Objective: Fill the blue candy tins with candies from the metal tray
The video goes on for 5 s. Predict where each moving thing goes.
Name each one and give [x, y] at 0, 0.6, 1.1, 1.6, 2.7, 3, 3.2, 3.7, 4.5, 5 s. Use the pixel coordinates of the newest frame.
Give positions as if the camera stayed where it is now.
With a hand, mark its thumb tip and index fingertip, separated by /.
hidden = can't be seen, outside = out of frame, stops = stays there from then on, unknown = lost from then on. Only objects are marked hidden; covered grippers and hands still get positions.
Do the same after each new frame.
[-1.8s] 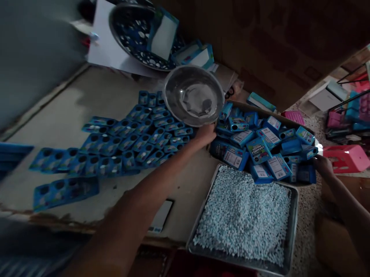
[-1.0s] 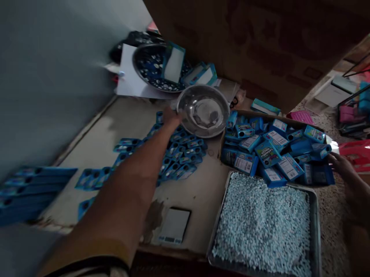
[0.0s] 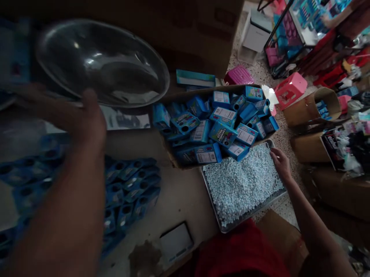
pair of blue candy tins: [223, 135] [222, 135] [202, 170] [229, 181] [221, 197] [220, 177] [231, 181] [238, 185] [234, 190] [230, 186]
left hand: [116, 99]/[81, 85] [213, 160]/[214, 141] [189, 171]/[191, 157] [214, 185]/[215, 185] [232, 210]/[221, 194] [228, 190]/[220, 171] [237, 193]/[232, 173] [244, 198]/[237, 179] [237, 200]/[236, 184] [235, 197]/[229, 181]
right hand: [270, 152]/[270, 150] [223, 137]/[235, 137] [262, 150]/[262, 153] [242, 182]/[240, 169] [258, 199]/[259, 185] [263, 187]/[262, 180] [253, 183]/[254, 176] [261, 178]/[253, 175] [263, 179]/[250, 182] [254, 202]/[243, 197]

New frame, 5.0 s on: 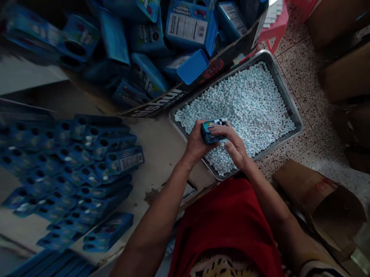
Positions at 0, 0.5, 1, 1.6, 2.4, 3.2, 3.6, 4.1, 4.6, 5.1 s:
pair of blue candy tins: [213, 132] hidden hidden [207, 128] [203, 132] [211, 137] [209, 136] [208, 144] [218, 140] [209, 134]
right hand: [225, 140]/[210, 136] [246, 101]/[242, 100] [251, 113]/[241, 119] [206, 129]/[199, 116] [235, 108]/[235, 108] [202, 138]/[204, 124] [220, 105]/[228, 88] [233, 117]/[228, 124] [211, 119]/[217, 130] [243, 135]/[239, 130]

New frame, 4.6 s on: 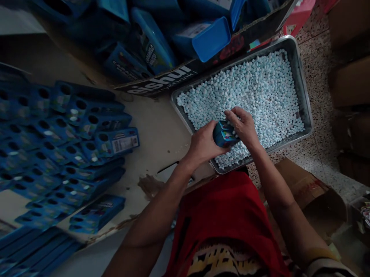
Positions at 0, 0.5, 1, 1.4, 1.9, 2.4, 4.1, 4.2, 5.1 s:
pair of blue candy tins: [225, 133] [217, 126] [193, 132] [169, 130] [139, 127] stops
pair of blue candy tins: hidden hidden outside outside outside [126, 33] [201, 174] [201, 160] [238, 132]
left hand: [228, 148]/[220, 132] [231, 140]/[215, 115] [204, 147]/[182, 125] unknown
right hand: [224, 110]/[227, 122] [253, 132]/[249, 125] [254, 124]/[253, 120] [223, 20]/[252, 10] [214, 38]/[237, 36] [249, 110]/[257, 94] unknown

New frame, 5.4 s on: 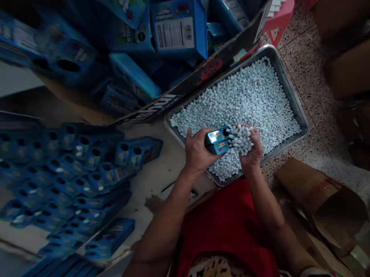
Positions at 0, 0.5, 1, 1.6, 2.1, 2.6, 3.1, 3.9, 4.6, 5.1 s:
pair of blue candy tins: [220, 141] [223, 142] [205, 133] [238, 125] [225, 138] [212, 138] [207, 143] [207, 144] [204, 133] [208, 129]
left hand: [224, 148]/[215, 132] [226, 151]/[219, 136] [214, 144]/[201, 122] [242, 143]/[238, 115] [230, 150]/[223, 133] [226, 147]/[210, 131] [215, 152]/[198, 134] [214, 152]/[202, 136] [214, 144]/[198, 123] [217, 141]/[203, 119]
right hand: [251, 130]/[245, 129] [220, 122]/[214, 127] [266, 125]/[271, 112] [259, 109]/[252, 107] [231, 123]/[224, 125] [211, 158]/[210, 132] [226, 133]/[241, 118] [206, 132]/[201, 133] [243, 114]/[249, 93] [232, 105]/[232, 106]

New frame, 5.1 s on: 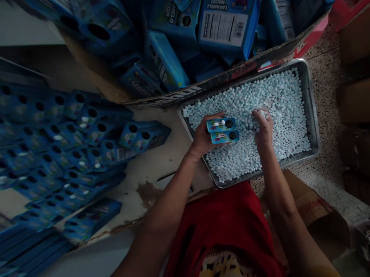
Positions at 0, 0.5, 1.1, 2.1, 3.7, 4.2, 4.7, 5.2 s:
pair of blue candy tins: [223, 131] [228, 146] [231, 143] [224, 154] [134, 171] [138, 169] stops
pair of blue candy tins: hidden hidden hidden hidden outside outside hidden [118, 146]
left hand: [230, 145]/[220, 119] [234, 155]/[229, 137] [238, 159]/[228, 131] [233, 168]/[219, 145] [147, 180]/[106, 174] [106, 33]/outside outside [128, 36]/[169, 81]
right hand: [252, 112]/[250, 113] [218, 126]/[215, 124] [242, 153]/[253, 133] [275, 123]/[264, 131] outside [187, 3]/outside unknown

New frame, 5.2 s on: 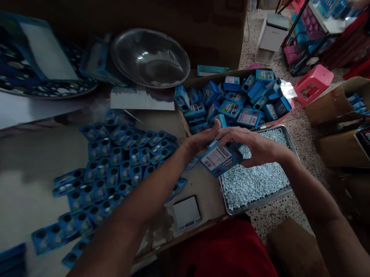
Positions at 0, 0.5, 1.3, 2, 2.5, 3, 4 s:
pair of blue candy tins: [220, 154] [235, 163] [242, 209] [222, 165] [244, 166] [255, 167] [244, 163]
left hand: [224, 122]/[224, 133] [237, 171]/[236, 152] unknown
right hand: [242, 162]/[220, 153] [240, 179]/[238, 144] [249, 196]/[240, 184] [257, 161]/[251, 154] [262, 160]/[259, 153] [273, 156]/[264, 155] [264, 171]/[254, 171]

